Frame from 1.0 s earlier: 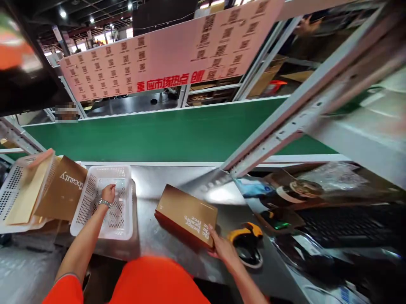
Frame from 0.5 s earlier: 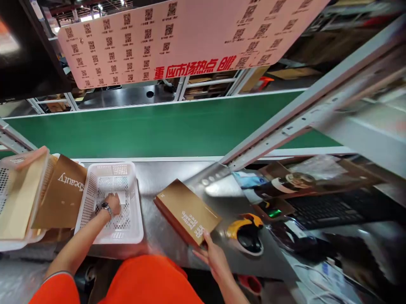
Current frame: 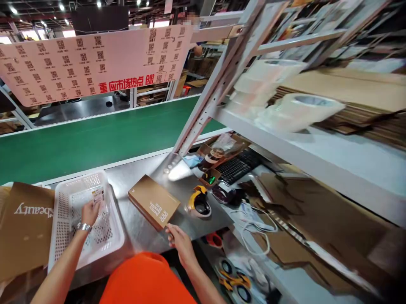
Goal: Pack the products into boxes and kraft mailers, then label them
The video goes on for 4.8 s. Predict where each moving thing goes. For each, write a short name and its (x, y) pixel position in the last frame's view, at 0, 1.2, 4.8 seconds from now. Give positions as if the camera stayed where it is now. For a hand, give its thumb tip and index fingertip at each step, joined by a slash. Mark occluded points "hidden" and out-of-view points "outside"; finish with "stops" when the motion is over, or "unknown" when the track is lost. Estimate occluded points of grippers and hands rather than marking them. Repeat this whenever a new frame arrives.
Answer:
white shipping label: (98, 198) (219, 245) (182, 217)
left hand: (104, 202)/(102, 207) (232, 255)/(218, 252) unknown
right hand: (166, 222)/(166, 228) (263, 274)/(241, 269) (197, 217)/(179, 206)

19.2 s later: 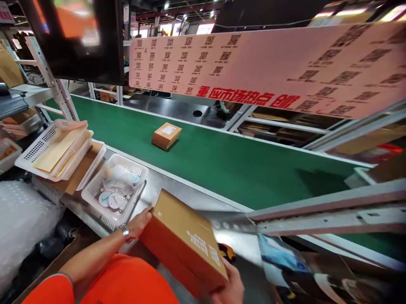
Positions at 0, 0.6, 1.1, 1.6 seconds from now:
folding kraft carton: (184, 243) (184, 230) (183, 220) (184, 207)

